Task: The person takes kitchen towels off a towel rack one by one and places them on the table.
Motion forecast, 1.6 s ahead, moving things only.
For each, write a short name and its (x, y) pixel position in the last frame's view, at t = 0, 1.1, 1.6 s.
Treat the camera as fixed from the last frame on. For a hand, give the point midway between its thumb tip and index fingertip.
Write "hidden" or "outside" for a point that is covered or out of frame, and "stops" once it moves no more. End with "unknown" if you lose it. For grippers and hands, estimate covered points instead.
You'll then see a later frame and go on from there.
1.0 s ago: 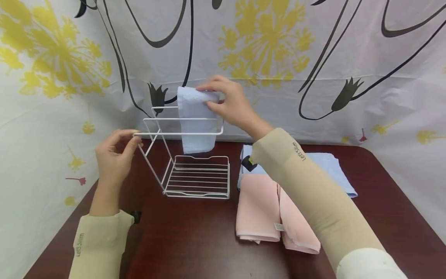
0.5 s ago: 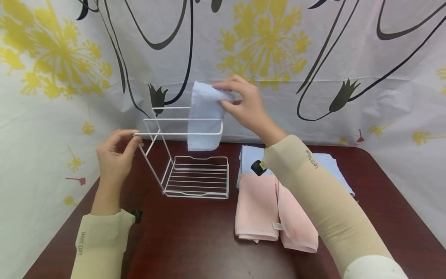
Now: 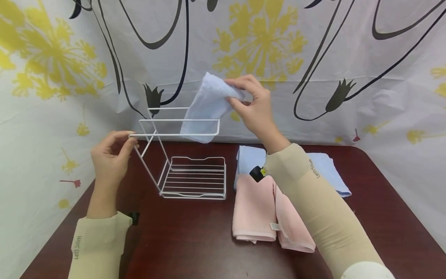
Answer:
light blue towel: (208, 105) (241, 92) (265, 101)
right hand: (230, 89) (277, 86) (303, 88)

